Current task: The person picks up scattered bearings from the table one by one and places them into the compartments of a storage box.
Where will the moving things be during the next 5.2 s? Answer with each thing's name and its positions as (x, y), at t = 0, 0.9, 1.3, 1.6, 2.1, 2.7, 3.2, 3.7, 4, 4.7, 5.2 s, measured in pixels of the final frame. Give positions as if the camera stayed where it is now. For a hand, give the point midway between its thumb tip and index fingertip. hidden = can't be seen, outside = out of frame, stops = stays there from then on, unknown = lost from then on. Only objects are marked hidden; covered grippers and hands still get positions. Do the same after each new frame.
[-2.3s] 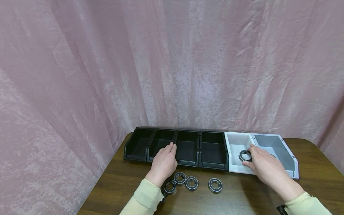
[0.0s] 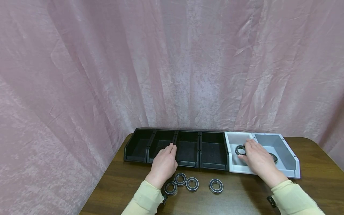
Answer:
steel ball bearing: (241, 150) (240, 151) (240, 152) (240, 152) (241, 153) (241, 154) (241, 154) (240, 156) stops
right hand: (240, 151) (239, 152) (239, 153) (239, 154) (239, 155) (239, 156) (239, 156) (238, 157) (238, 159) stops

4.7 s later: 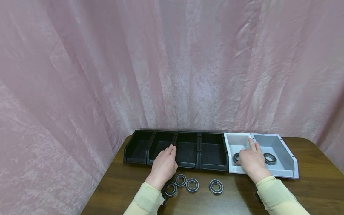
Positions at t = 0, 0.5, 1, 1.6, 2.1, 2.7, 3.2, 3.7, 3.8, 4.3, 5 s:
right hand: (237, 161) (237, 161) (236, 160) (236, 154) (235, 153) (235, 155) (232, 158) (229, 163) (228, 164) (225, 168) (219, 175)

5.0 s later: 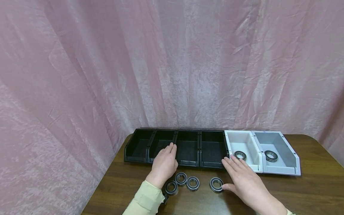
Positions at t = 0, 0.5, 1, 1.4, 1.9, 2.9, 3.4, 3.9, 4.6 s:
right hand: (220, 173) (217, 178) (214, 183) (213, 187) (213, 190) (213, 187) stops

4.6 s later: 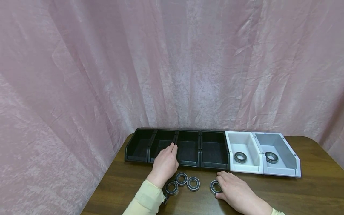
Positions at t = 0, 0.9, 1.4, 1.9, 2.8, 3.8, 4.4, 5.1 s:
steel ball bearing: (217, 187) (216, 188) (215, 186) (215, 183) (216, 174) (216, 163) (215, 158) (215, 154)
right hand: (214, 187) (213, 187) (212, 187) (212, 183) (214, 174) (214, 164) (213, 159) (213, 155)

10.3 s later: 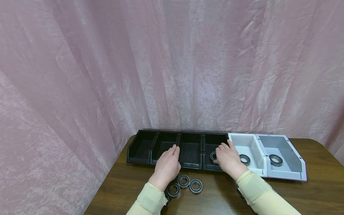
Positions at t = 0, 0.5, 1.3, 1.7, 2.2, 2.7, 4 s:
right hand: (213, 156) (214, 159) (213, 157) (212, 154) (215, 154) (221, 159) (224, 162)

